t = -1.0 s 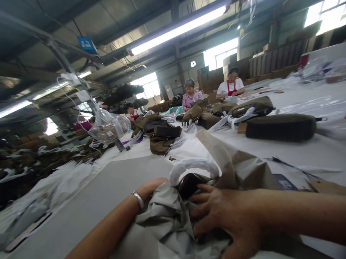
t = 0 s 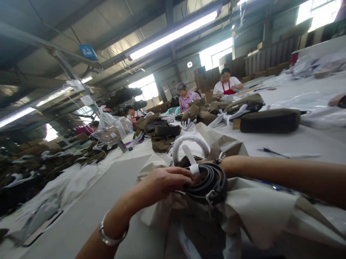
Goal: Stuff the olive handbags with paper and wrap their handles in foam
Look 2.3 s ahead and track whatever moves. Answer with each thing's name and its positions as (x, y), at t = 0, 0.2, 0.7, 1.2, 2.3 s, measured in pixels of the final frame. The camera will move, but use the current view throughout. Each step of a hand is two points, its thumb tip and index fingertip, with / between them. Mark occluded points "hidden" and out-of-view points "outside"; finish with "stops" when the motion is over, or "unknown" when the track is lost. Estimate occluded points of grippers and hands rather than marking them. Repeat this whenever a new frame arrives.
olive handbag with white-wrapped handles: (197, 227) (200, 221) (199, 219) (196, 225) (201, 218)
crumpled grey stuffing paper: (227, 201) (230, 197) (217, 193) (214, 189) (214, 186)
coiled black shoulder strap: (205, 183) (201, 181) (197, 175) (189, 167) hidden
left hand: (184, 185)/(196, 189) (180, 184)/(195, 188) (187, 178)/(194, 183) (174, 163)/(183, 164) (189, 171)/(191, 173)
right hand: (190, 182)/(190, 178) (197, 174)/(196, 175) (195, 155)/(190, 150) (220, 160)/(216, 161) (209, 201)/(192, 177)

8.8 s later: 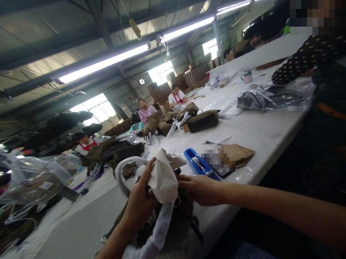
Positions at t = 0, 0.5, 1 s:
olive handbag with white-wrapped handles: (159, 219) (161, 221) (156, 213)
crumpled grey stuffing paper: (164, 180) (167, 184) (170, 187)
right hand: (189, 195)/(169, 185) (188, 192)/(179, 191) (183, 197)/(178, 201)

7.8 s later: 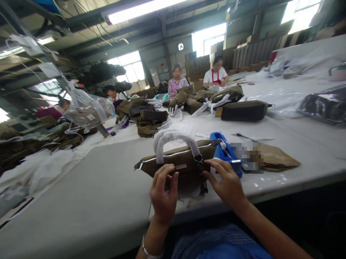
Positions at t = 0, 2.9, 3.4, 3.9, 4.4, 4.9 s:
olive handbag with white-wrapped handles: (178, 171) hidden hidden (157, 167) (158, 173) (162, 180)
serrated white foam strip: hidden hidden hidden hidden (186, 140) (164, 146)
right hand: (206, 173)/(205, 165) (195, 139)/(197, 137) (199, 146)/(201, 145) unknown

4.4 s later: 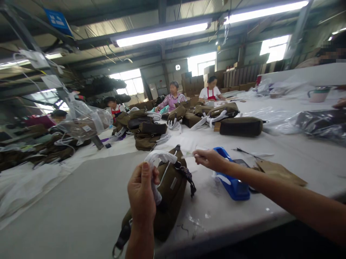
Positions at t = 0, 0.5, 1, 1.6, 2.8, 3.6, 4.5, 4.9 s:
olive handbag with white-wrapped handles: (165, 198) (168, 205) (167, 207) (170, 206) (169, 206) (172, 202) (184, 192) (180, 195)
serrated white foam strip: (189, 155) (170, 164) (173, 165) (165, 162) (165, 161) (182, 169) (175, 187) (177, 205)
left hand: (147, 162)/(155, 172) (162, 167)/(163, 164) (163, 158)/(159, 154) (160, 154)/(155, 147) (162, 160)/(155, 150) (178, 165)/(175, 152) (176, 187)/(192, 190) (207, 215)/(218, 210)
right hand: (196, 160)/(192, 158) (183, 171)/(173, 165) (188, 172)/(182, 170) (170, 167)/(168, 163) (166, 161)/(164, 157) (180, 164)/(176, 157) (220, 192)/(218, 192) (222, 202)/(222, 206)

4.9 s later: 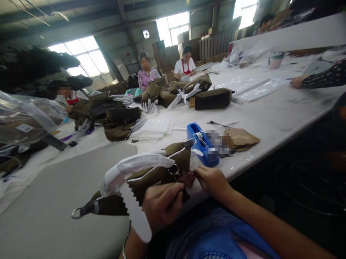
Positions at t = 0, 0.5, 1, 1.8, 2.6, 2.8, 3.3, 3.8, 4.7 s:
left hand: (177, 195)/(186, 188) (193, 202)/(196, 202) (193, 197)/(193, 205) (173, 183)/(172, 177) (174, 182)/(171, 175) (173, 182)/(170, 175) (169, 180)/(171, 174) (177, 182)/(173, 177) (176, 180)/(178, 176)
right hand: (195, 174)/(196, 177) (215, 184)/(215, 187) (202, 195)/(193, 193) (209, 170)/(205, 170) (207, 165)/(202, 165) (204, 167)/(200, 167) (201, 165)/(197, 164) (200, 168)/(194, 165) (198, 167)/(190, 164)

